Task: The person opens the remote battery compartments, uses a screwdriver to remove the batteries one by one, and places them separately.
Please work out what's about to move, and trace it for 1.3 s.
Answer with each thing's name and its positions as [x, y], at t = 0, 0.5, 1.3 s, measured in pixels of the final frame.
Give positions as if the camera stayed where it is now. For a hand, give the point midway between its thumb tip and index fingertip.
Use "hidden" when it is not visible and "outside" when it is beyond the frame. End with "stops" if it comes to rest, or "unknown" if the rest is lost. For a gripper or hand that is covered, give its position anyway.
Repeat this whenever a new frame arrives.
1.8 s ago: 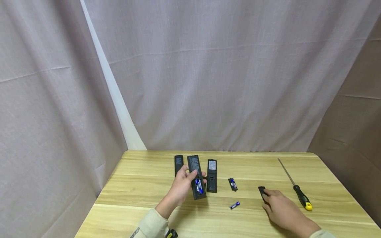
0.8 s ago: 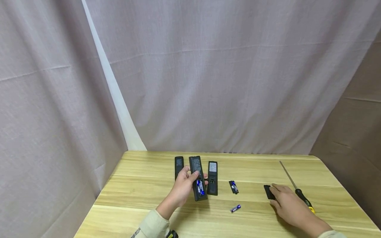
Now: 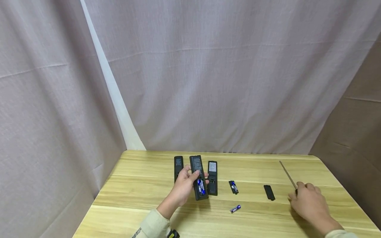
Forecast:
right hand: [299, 187] [303, 198] [301, 193]

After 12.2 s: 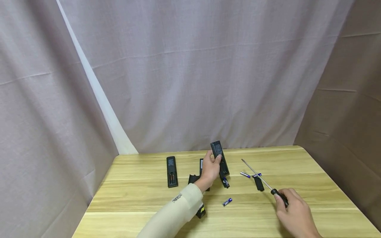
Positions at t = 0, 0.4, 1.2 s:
large black remote control: [220, 158] [225, 161] [234, 170]
left hand: [225, 153] [230, 155] [233, 159]

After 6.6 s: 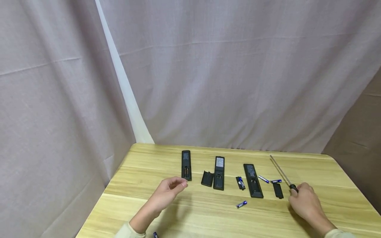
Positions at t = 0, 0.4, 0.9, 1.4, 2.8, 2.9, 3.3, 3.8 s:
left hand: [194, 182] [194, 186] [191, 183] [188, 182] [184, 183] [183, 183] [181, 180] [176, 177]

